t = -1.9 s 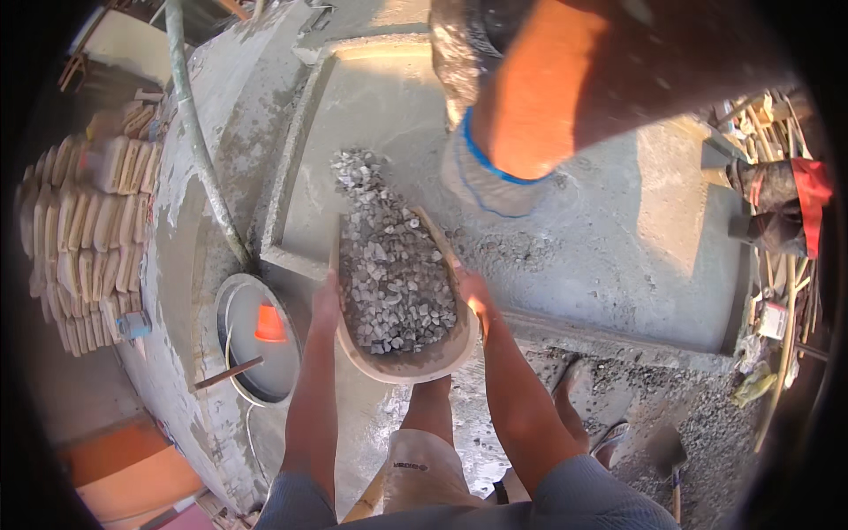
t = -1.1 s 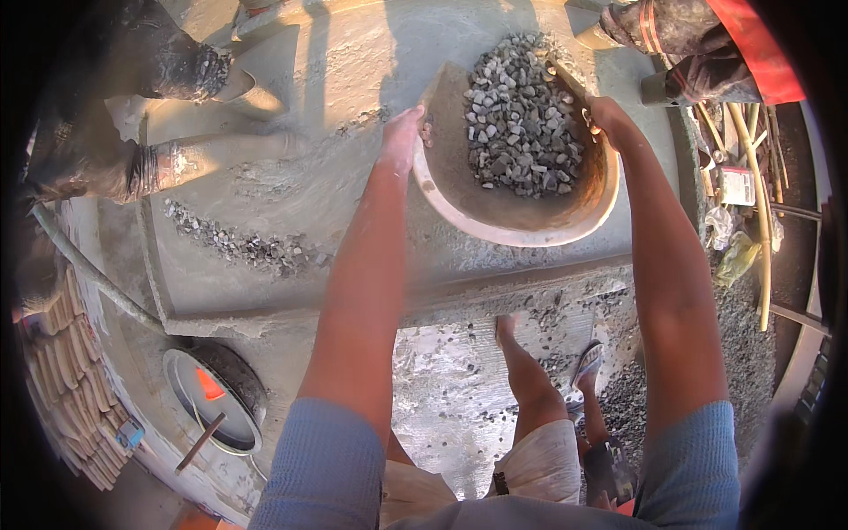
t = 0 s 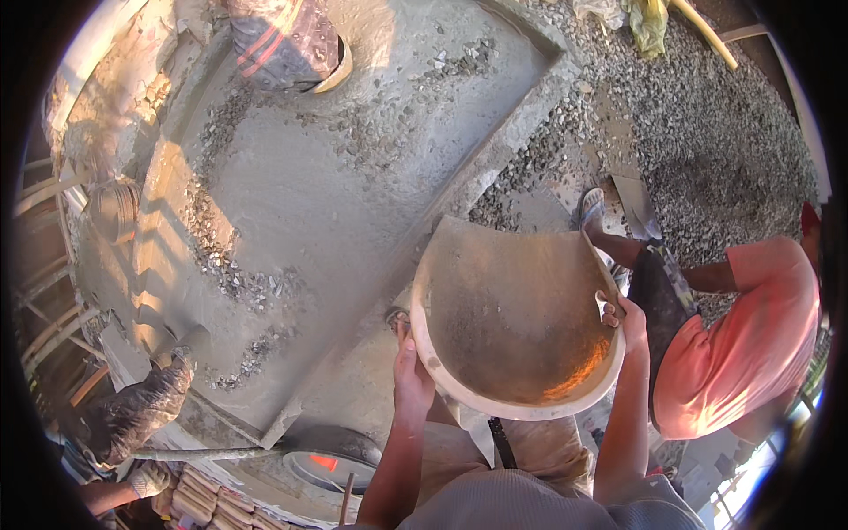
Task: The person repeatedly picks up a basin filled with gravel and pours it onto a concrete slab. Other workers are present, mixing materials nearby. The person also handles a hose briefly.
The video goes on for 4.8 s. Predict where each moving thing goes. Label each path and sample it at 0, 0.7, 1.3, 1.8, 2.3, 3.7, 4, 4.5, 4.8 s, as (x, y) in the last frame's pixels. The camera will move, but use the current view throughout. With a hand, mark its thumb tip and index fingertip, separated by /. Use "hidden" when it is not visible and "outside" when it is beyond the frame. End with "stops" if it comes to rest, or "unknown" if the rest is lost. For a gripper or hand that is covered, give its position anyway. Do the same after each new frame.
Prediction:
beige plastic scoop basin: (517, 315) (489, 276) (489, 297) stops
left hand: (414, 339)/(422, 321) (438, 305)/(421, 300) (336, 420)/(339, 410) (407, 444)/(405, 435) (386, 434)/(386, 425) (378, 419)/(380, 418) (370, 424)/(371, 424) (377, 422)/(374, 413) (380, 421)/(373, 407)
right hand: (616, 290)/(600, 290) (539, 282)/(535, 283) (582, 364)/(577, 358) (601, 364)/(597, 354) (602, 359)/(596, 353) (594, 378)/(590, 373) (587, 382)/(584, 379) (576, 385)/(575, 379) (588, 388)/(583, 381)

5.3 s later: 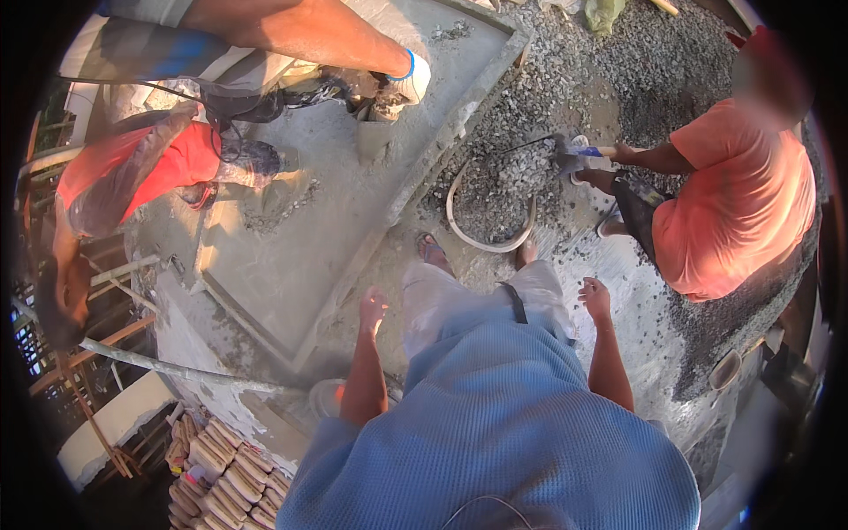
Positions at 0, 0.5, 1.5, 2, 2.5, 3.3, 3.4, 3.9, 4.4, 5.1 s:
beige plastic scoop basin: (492, 207) (493, 203) (455, 208) (342, 300) (282, 325) (314, 204) (311, 206) (419, 123) (486, 194) (489, 205)
left hand: (382, 292)/(383, 287) (447, 199)/(442, 202) (401, 217)/(413, 227) (318, 328)/(326, 328) (265, 345)/(272, 345) (289, 234)/(296, 231) (285, 238)/(293, 235) (360, 124)/(365, 127) (436, 204)/(429, 198) (450, 208)/(440, 207)
right hand: (587, 282)/(583, 278) (541, 227)/(539, 234) (494, 154)/(496, 168) (330, 246)/(339, 250) (272, 277)/(281, 281) (318, 143)/(324, 152) (314, 152)/(321, 160) (478, 98)/(471, 105) (556, 212)/(546, 216) (550, 213)/(554, 214)

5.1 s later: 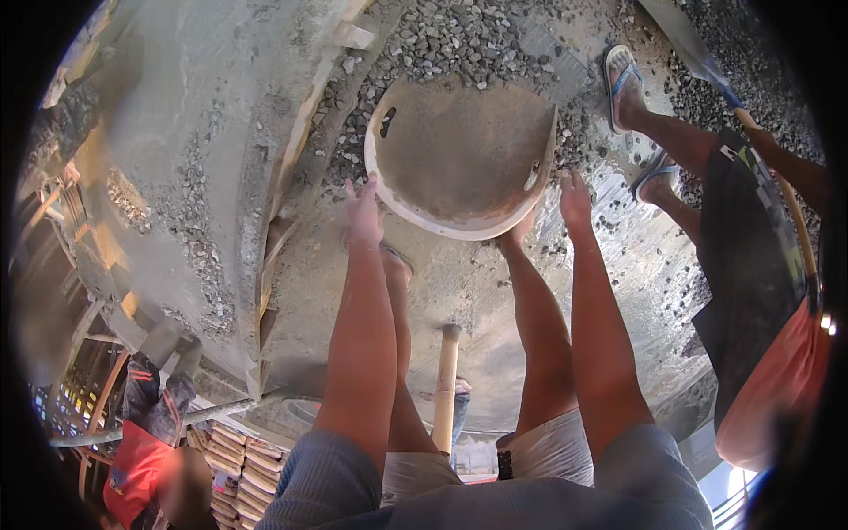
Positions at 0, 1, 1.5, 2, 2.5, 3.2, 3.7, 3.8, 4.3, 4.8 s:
left hand: (374, 185)/(360, 178) (296, 414)/(302, 401) (389, 444)/(392, 433) (281, 414)/(286, 398) (224, 378)/(233, 363) (305, 399)/(295, 387) (299, 406)/(298, 387) (282, 401)/(281, 382) (302, 407)/(306, 394) (263, 390)/(265, 371)
right hand: (566, 177)/(571, 174) (679, 328)/(640, 269) (636, 340)/(615, 297) (614, 337)/(607, 327) (590, 371)/(583, 366) (653, 335)/(642, 330) (645, 320)/(640, 311) (649, 320)/(642, 308) (612, 338)/(605, 333) (641, 341)/(631, 320)

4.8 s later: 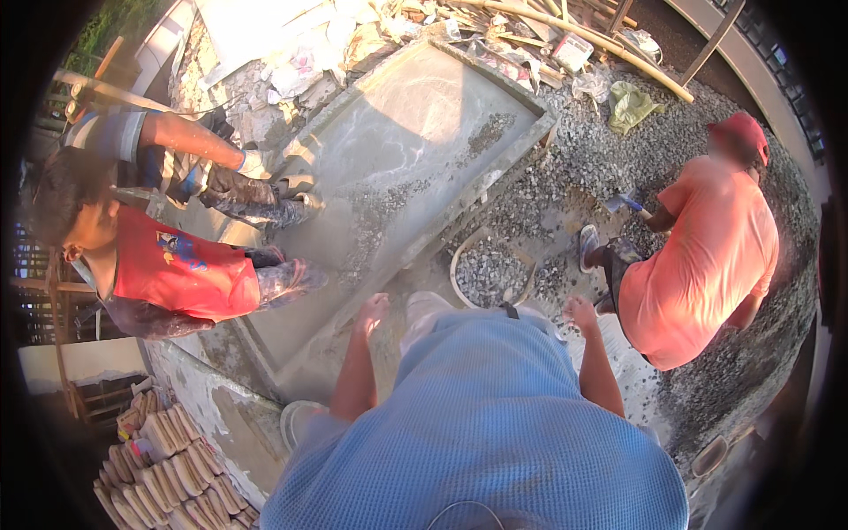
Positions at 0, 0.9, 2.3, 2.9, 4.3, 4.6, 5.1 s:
beige plastic scoop basin: (493, 272) (493, 272) (488, 283) (495, 279) (343, 276) (429, 228) (484, 107)
left hand: (385, 300)/(386, 297) (434, 278)/(432, 280) (461, 246)/(456, 250) (464, 266)/(464, 282) (297, 290)/(308, 292) (382, 233)/(394, 238) (427, 121)/(439, 124)
right hand: (570, 301)/(567, 299) (557, 296)/(551, 299) (538, 298)/(531, 303) (532, 289)/(525, 298) (359, 231)/(369, 244) (453, 188)/(462, 201) (500, 58)/(500, 64)

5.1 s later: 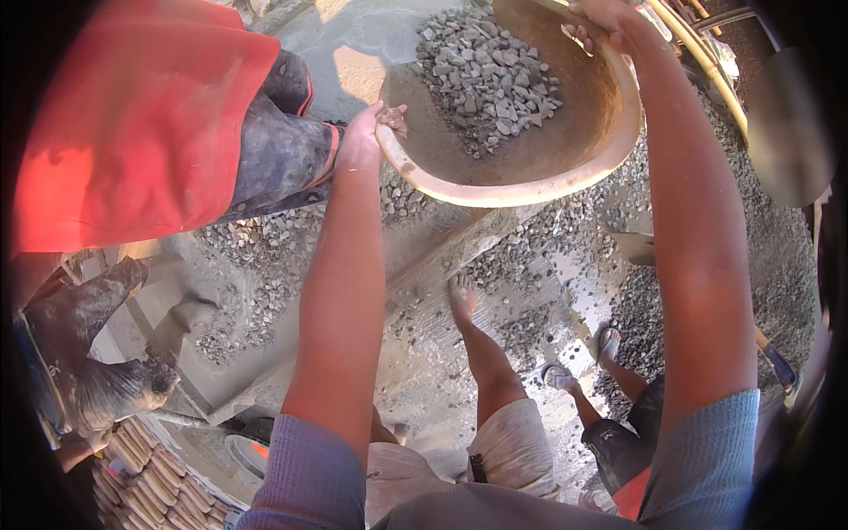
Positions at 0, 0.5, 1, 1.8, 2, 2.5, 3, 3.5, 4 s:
beige plastic scoop basin: (510, 99) (485, 373) (442, 368) (455, 342) stops
left hand: (384, 103)/(408, 110) (389, 371)/(382, 342) (391, 361)/(389, 349) (346, 399)/(347, 391) (309, 422)/(314, 417) (303, 447)/(307, 434) (377, 482)/(380, 479) (310, 430)/(315, 427) (374, 406)/(373, 392)
right hand: (578, 17)/(573, 28) (596, 364)/(583, 365) (490, 377)/(478, 381) (525, 397)/(523, 391) (560, 426)/(556, 420) (544, 367)/(540, 357) (496, 388)/(493, 379) (534, 439)/(535, 439) (506, 470)/(501, 465)

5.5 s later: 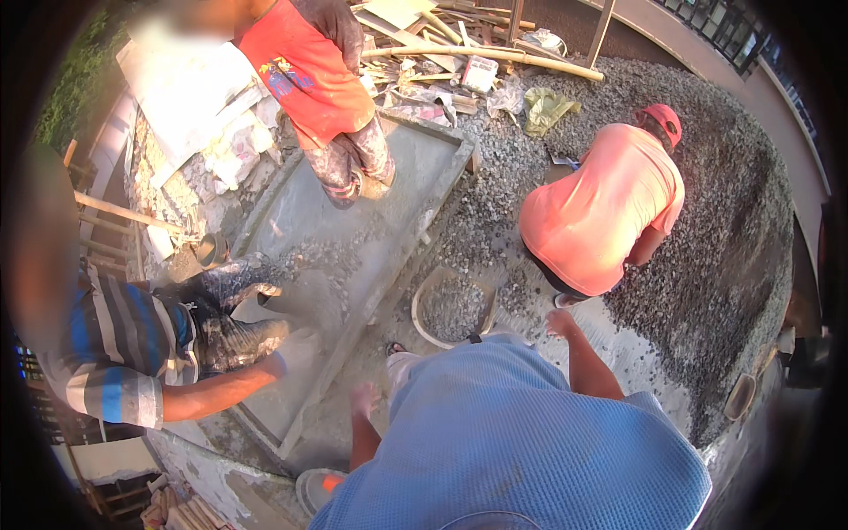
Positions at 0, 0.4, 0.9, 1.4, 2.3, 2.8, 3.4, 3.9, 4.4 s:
beige plastic scoop basin: (453, 307) (453, 307) (453, 307) (453, 307) (453, 307) (453, 307) (455, 315) (461, 302) (412, 249)
left hand: (369, 384)/(372, 385) (378, 382)/(380, 383) (369, 372)/(371, 372) (376, 386)/(378, 387) (375, 390)/(377, 390) (363, 371)/(367, 377) (424, 285)/(420, 297) (435, 301)/(436, 318) (370, 254)/(379, 262)
right hand: (544, 331)/(545, 327) (536, 339)/(537, 338) (543, 325)/(540, 326) (542, 327)/(540, 327) (538, 325)/(536, 327) (528, 320)/(527, 324) (502, 321)/(496, 328) (503, 301)/(503, 313) (441, 203)/(449, 216)

